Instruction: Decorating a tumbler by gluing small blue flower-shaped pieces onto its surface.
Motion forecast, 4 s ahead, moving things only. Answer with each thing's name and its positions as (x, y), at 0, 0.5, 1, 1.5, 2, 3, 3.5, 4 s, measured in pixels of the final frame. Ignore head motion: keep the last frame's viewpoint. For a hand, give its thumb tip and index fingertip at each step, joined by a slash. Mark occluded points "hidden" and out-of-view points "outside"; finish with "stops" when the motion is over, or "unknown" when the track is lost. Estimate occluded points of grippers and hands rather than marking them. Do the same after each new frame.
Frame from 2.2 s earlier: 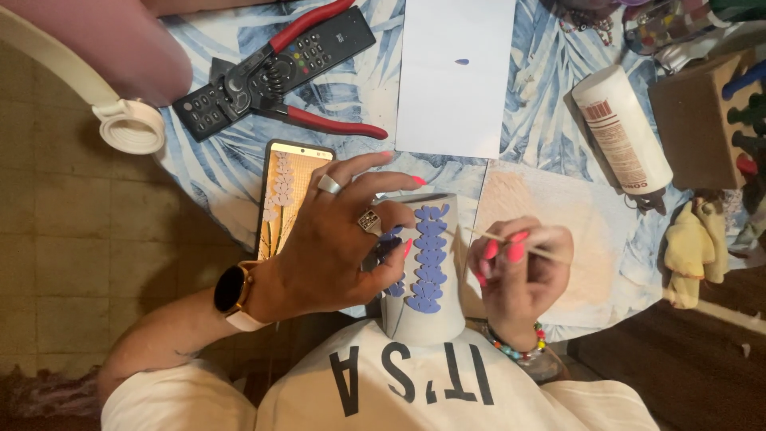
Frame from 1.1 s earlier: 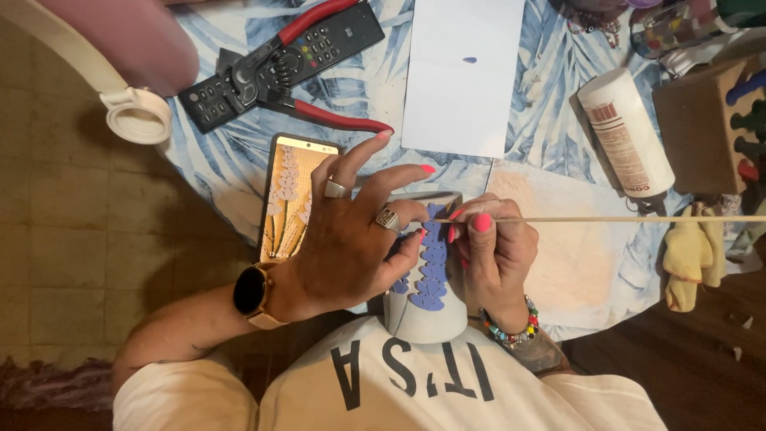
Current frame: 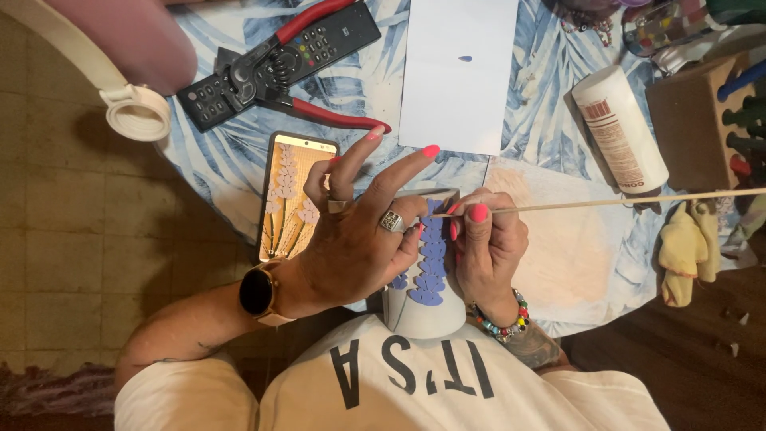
long wooden skewer: (608, 202) (606, 204) (606, 205) (606, 206) (608, 219) (606, 223) (608, 224) (613, 220)
right hand: (478, 209)/(457, 215) (480, 209)/(456, 215) (477, 210)/(456, 217) (477, 210)/(453, 218) (487, 211)/(461, 211) (483, 213)/(459, 215) (486, 217)/(463, 216) (494, 212)/(471, 215)

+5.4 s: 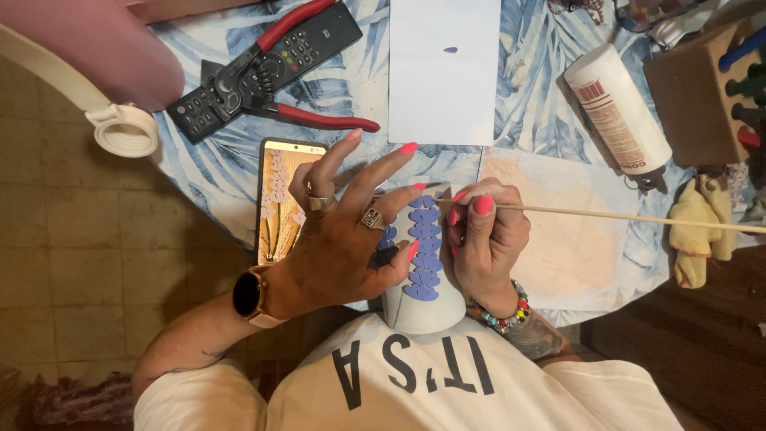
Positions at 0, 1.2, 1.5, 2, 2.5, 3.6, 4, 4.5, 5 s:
long wooden skewer: (608, 215) (606, 217) (602, 221) (603, 223) (603, 223) (594, 238) (590, 244) (591, 246) (600, 233)
left hand: (409, 238)/(417, 191) (413, 244)/(405, 197) (414, 243)/(400, 198) (411, 242)/(401, 199) (411, 243)/(401, 201) (414, 243)/(413, 197) (412, 240)/(412, 198) (412, 241)/(412, 198) (408, 244)/(404, 197)
right hand: (484, 200)/(462, 202) (483, 203)/(462, 205) (480, 208)/(457, 207) (479, 208)/(458, 206) (483, 203)/(461, 204) (474, 217)/(455, 212) (466, 218)/(447, 213) (469, 219)/(449, 216) (482, 206)/(461, 210)

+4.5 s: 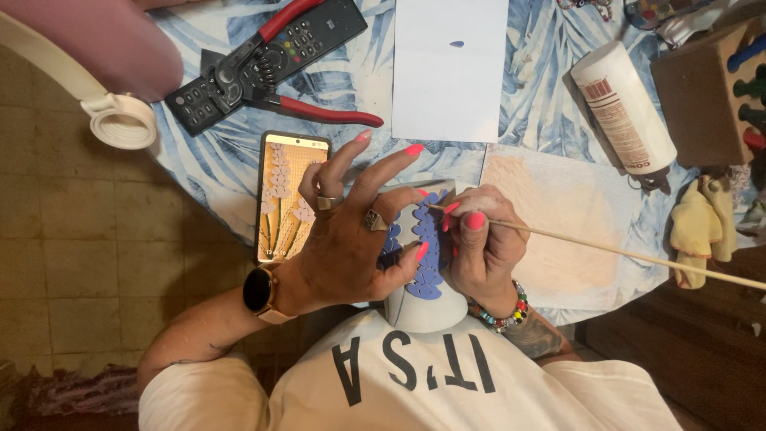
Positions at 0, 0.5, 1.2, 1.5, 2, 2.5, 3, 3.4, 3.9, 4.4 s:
long wooden skewer: (601, 247) (611, 233) (610, 231) (610, 231) (608, 230) (607, 229) (607, 229) (608, 233) (610, 233) (620, 232)
left hand: (417, 238)/(419, 195) (413, 241)/(410, 194) (413, 241)/(407, 197) (414, 241)/(411, 191) (411, 242)/(410, 196) (413, 240)/(403, 198) stops
right hand: (476, 216)/(455, 213) (490, 204)/(468, 207) (488, 204)/(466, 207) (489, 205)/(467, 205) (489, 205)/(467, 205) (491, 204)/(466, 207) (488, 203)/(466, 206) (491, 206)/(469, 209) (489, 204)/(466, 207) (509, 202)/(480, 203)

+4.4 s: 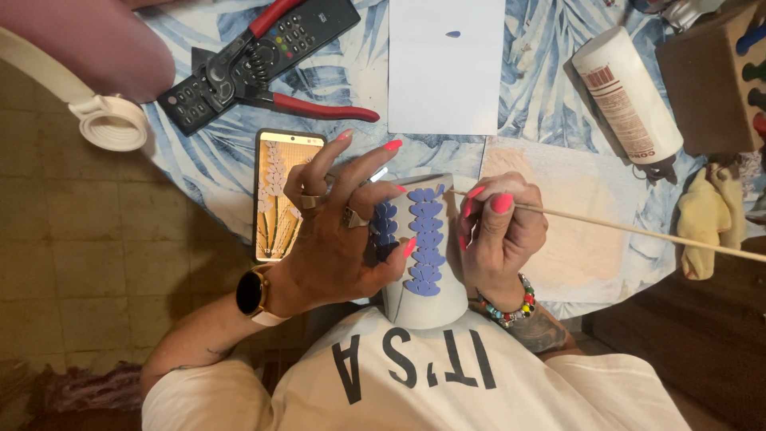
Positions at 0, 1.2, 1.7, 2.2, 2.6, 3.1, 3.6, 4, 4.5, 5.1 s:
long wooden skewer: (620, 227) (614, 216) (614, 218) (615, 219) (617, 219) (604, 244) stops
left hand: (405, 238)/(394, 195) (413, 238)/(404, 189) (414, 239)/(407, 191) (414, 242)/(408, 190) (408, 241)/(398, 189) (407, 240)/(402, 188) (415, 239)/(425, 191) (417, 235)/(421, 190) (426, 239)/(425, 190) (427, 237)/(422, 191)
right hand: (505, 199)/(476, 199) (492, 192)/(469, 194) (493, 194)/(469, 196) (491, 196)/(468, 197) (494, 198)/(472, 202) (479, 214)/(458, 211) (478, 215)/(456, 212) (479, 213)/(455, 210) (490, 209)/(465, 207) (483, 210)/(460, 204)

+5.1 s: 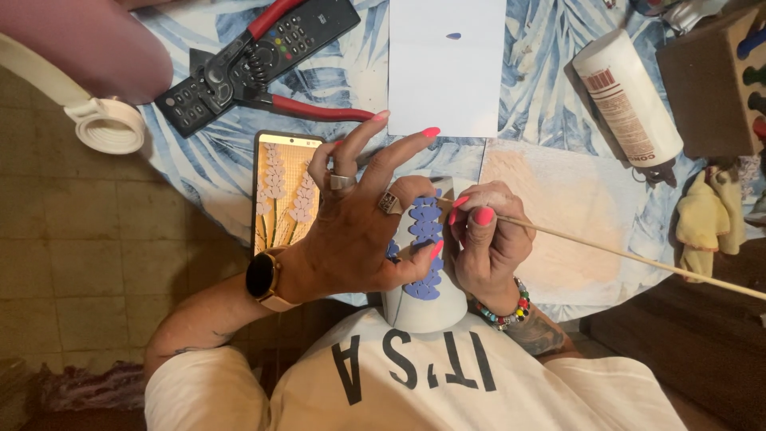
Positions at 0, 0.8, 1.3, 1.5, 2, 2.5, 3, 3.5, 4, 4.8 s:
long wooden skewer: (606, 248) (604, 252) (610, 249) (611, 237) (607, 237) (610, 237) (662, 280) (696, 186) (692, 216) (689, 231)
left hand: (427, 240)/(423, 194) (417, 243)/(424, 195) (419, 238)/(422, 193) (422, 235)/(420, 191) (418, 235)/(414, 188) (415, 234)/(412, 184) (408, 252)/(392, 206) (459, 164)/(472, 141) (501, 58)/(477, 40) unknown
right hand: (484, 213)/(461, 207) (485, 218)/(459, 214) (495, 213)/(471, 210) (496, 205)/(472, 202) (489, 206)/(466, 204) (495, 205)/(470, 204) (550, 255)/(521, 247) (623, 281)/(623, 296) (671, 289)/(677, 298) (701, 259)/(705, 278)

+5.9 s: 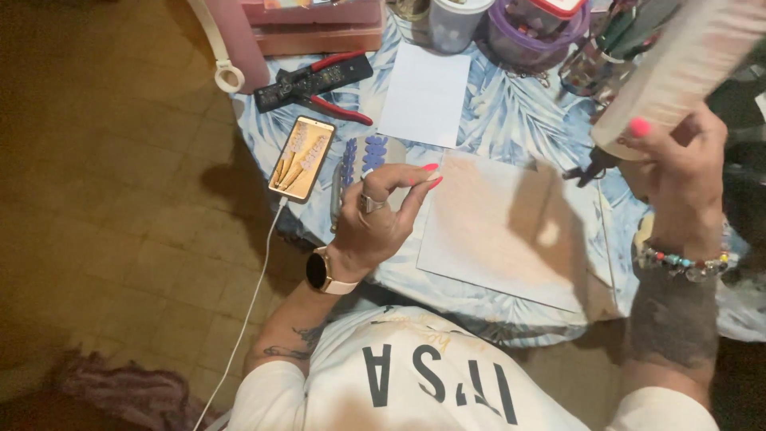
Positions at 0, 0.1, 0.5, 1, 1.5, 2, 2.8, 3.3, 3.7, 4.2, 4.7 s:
white glue bottle: (685, 74) (691, 117) (673, 185) (675, 184) (672, 184) (665, 185) (537, 140) stops
left hand: (435, 186)/(409, 177) (443, 191)/(414, 187) (454, 210)/(438, 205) (463, 212)/(448, 213) (459, 208)/(448, 212) (455, 209)/(444, 213) (436, 188)/(409, 171) (388, 125)/(366, 111) (374, 113)/(356, 101) (359, 130)/(358, 120) (358, 159)/(357, 125)
right hand: (622, 134)/(628, 96) (654, 161)/(647, 95) (602, 237)/(611, 155) (590, 225)/(629, 157) (586, 227)/(616, 157) (579, 226)/(621, 159) (543, 166)/(566, 141) (407, 126)/(401, 123) (395, 103)/(389, 102) (396, 129)/(395, 129) (396, 132)/(393, 133)

